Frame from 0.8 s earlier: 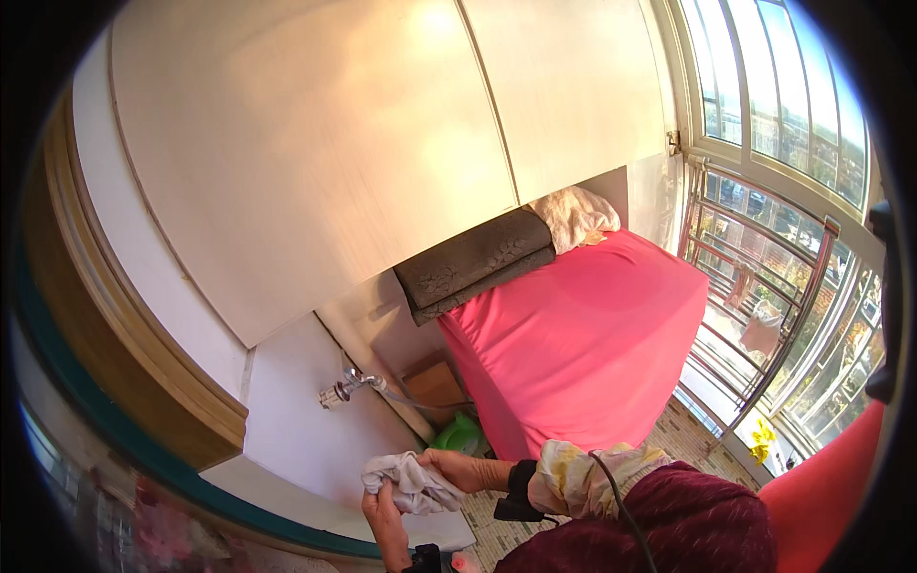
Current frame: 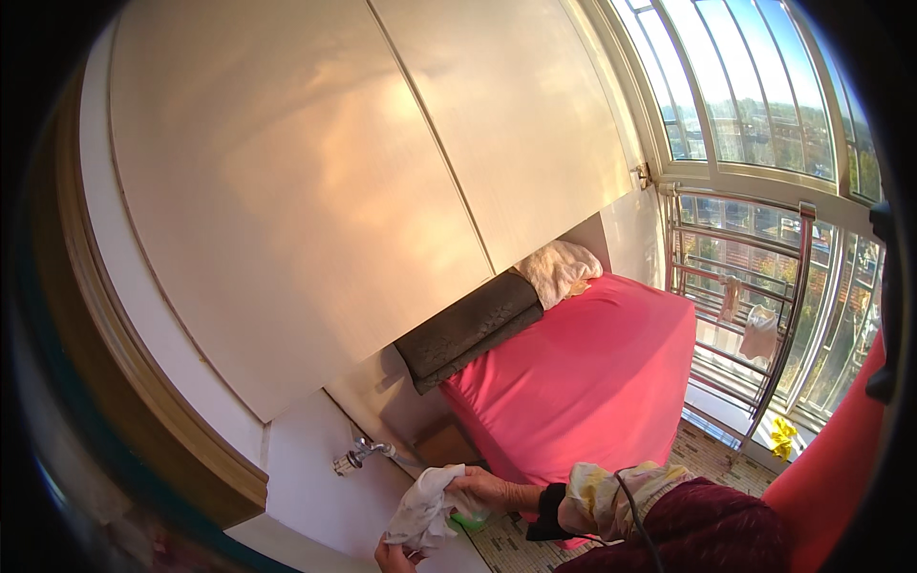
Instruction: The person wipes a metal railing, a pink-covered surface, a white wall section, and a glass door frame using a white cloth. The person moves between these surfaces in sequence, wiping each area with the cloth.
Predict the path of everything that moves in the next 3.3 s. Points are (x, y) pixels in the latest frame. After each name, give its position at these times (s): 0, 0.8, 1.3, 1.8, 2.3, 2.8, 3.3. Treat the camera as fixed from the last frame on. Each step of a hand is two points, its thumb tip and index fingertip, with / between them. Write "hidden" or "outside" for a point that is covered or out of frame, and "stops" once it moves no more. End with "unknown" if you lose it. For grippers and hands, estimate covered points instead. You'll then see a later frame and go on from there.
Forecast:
white cloth: (424, 509) (466, 491) (484, 503) (506, 488) (529, 495) (546, 506) (585, 421)
left hand: (391, 529)/(403, 526) (404, 498)/(411, 482) (426, 503)/(462, 484) (442, 499)/(470, 477) (544, 526)/(542, 517) (545, 510)/(541, 487) (573, 424)/(557, 403)
right hand: (446, 486)/(432, 485) (527, 450)/(504, 460) (519, 482)/(514, 492) (545, 448)/(531, 449) (535, 517)/(525, 503) (593, 509)/(588, 496) (612, 407)/(608, 408)

